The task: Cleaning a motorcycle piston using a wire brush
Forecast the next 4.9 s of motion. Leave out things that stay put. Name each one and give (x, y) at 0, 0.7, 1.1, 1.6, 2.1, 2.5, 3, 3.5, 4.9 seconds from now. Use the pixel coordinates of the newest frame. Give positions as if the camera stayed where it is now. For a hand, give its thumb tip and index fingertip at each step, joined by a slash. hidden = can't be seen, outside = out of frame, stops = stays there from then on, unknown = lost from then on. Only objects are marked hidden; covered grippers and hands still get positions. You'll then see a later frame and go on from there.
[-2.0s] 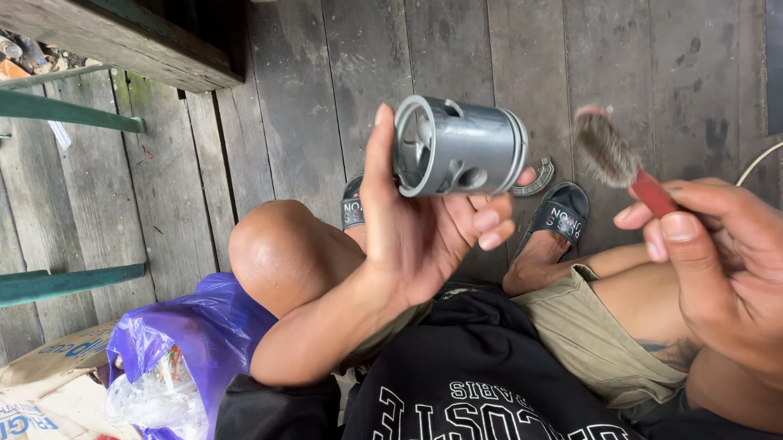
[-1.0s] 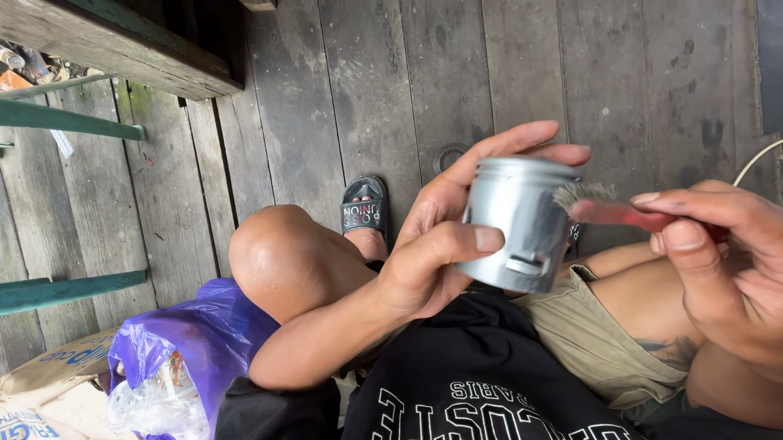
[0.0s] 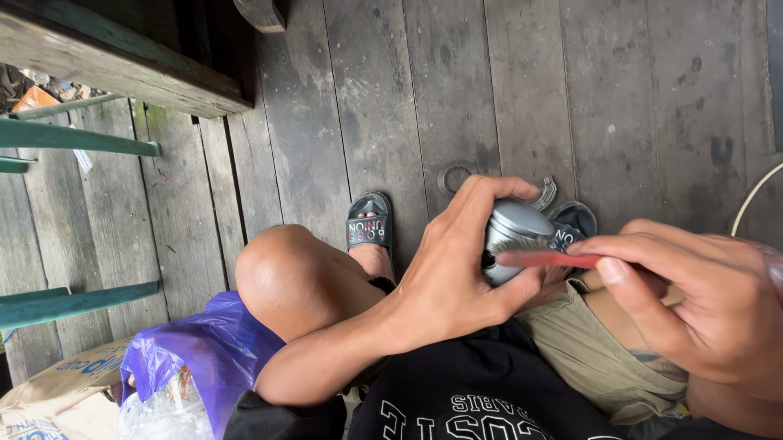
silver motorcycle piston: (514, 241) (489, 254) (482, 254) (485, 258) (483, 255) (489, 263) (491, 259) (489, 258) (491, 251)
red-handled wire brush: (575, 260) (580, 261) (562, 268) (602, 257) (632, 256) (611, 271) (576, 274) (577, 261) (595, 246)
left hand: (546, 269)/(531, 195) (476, 198)/(513, 197) (469, 196)/(520, 193) (466, 195)/(541, 194) (467, 196)/(522, 196) (477, 204)/(528, 206) (476, 200)/(529, 203) (474, 199)/(524, 202) (478, 191)/(528, 196)
right hand: (609, 257)/(580, 247) (601, 264)/(586, 248) (579, 273)/(562, 257) (620, 264)/(600, 246) (637, 256)/(616, 245) (620, 273)/(597, 254) (594, 281)/(581, 262) (596, 265)/(576, 249) (609, 248)/(593, 233)

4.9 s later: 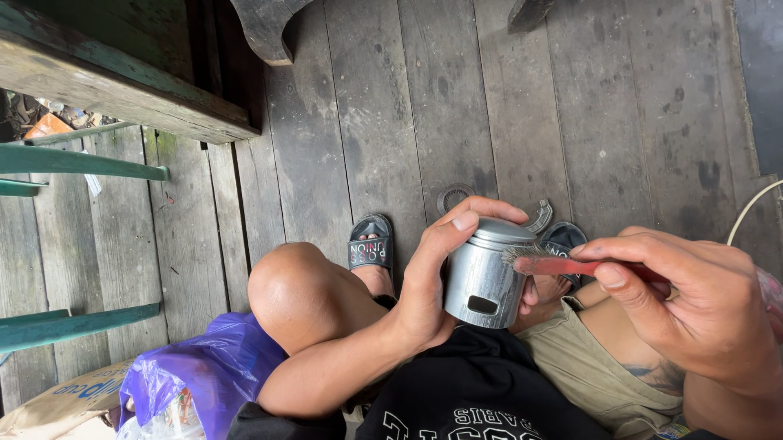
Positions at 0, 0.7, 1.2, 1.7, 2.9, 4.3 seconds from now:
silver motorcycle piston: (489, 273) (484, 288) (488, 270) (497, 274) (502, 262) (494, 274)
red-handled wire brush: (587, 268) (590, 277) (578, 280) (579, 291) (587, 292) (589, 273)
left hand: (476, 217)/(523, 221) (470, 231)/(517, 231) (465, 240)/(505, 214) (479, 278)/(500, 215) (473, 264)/(504, 202) (461, 276)/(508, 219)
right hand: (600, 269)/(584, 255) (592, 288)/(589, 262) (580, 293)/(569, 267) (586, 299)/(573, 267) (595, 299)/(578, 265) (592, 286)/(574, 257)

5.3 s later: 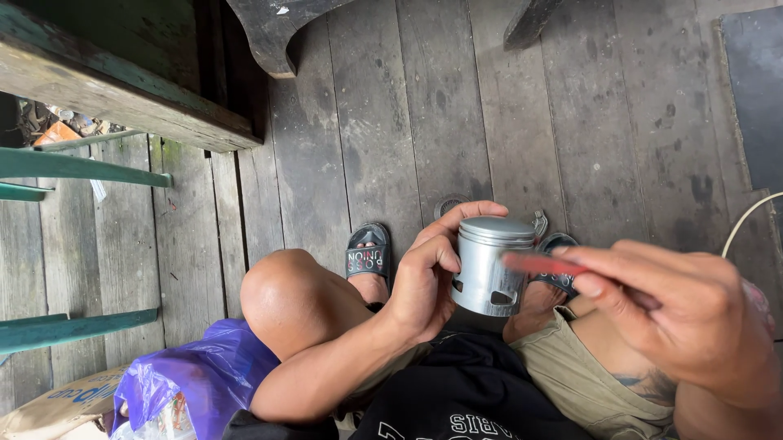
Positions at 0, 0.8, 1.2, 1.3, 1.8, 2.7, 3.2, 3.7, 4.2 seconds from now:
silver motorcycle piston: (493, 265) (481, 279) (484, 275) (485, 276) (478, 280) (486, 270) (481, 282) (496, 297) (469, 296)
red-handled wire brush: (575, 269) (568, 280) (575, 270) (576, 272) (545, 301) (559, 266) (560, 274) (547, 291) (559, 282)
left hand: (459, 269)/(504, 214) (447, 278)/(497, 225) (450, 274)/(501, 222) (452, 274)/(504, 225) (448, 282)/(499, 231) (456, 273)/(497, 222) (456, 254)/(508, 228) (487, 255)/(516, 247) (450, 256)/(489, 241)
right hand: (583, 284)/(565, 253) (580, 292)/(554, 267) (582, 289)/(577, 268) (582, 291)/(578, 270) (558, 306)/(556, 294) (569, 283)/(559, 261) (577, 281)/(563, 267) (561, 295)/(557, 286) (568, 289)/(577, 276)

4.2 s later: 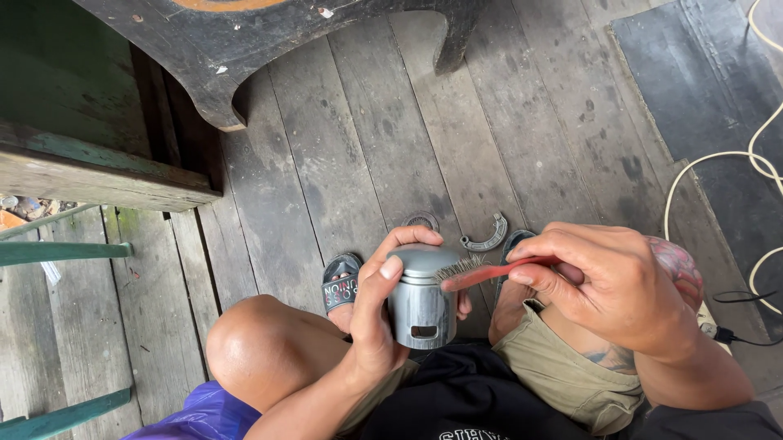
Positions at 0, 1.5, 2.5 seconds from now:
silver motorcycle piston: (425, 297) (407, 316) (408, 316)
red-handled wire brush: (504, 269) (532, 276) (524, 270)
left hand: (398, 263)/(436, 244) (373, 294)/(430, 261) (371, 294)/(426, 261)
right hand: (512, 274)/(518, 261) (537, 281)/(527, 259) (533, 271)/(524, 255)

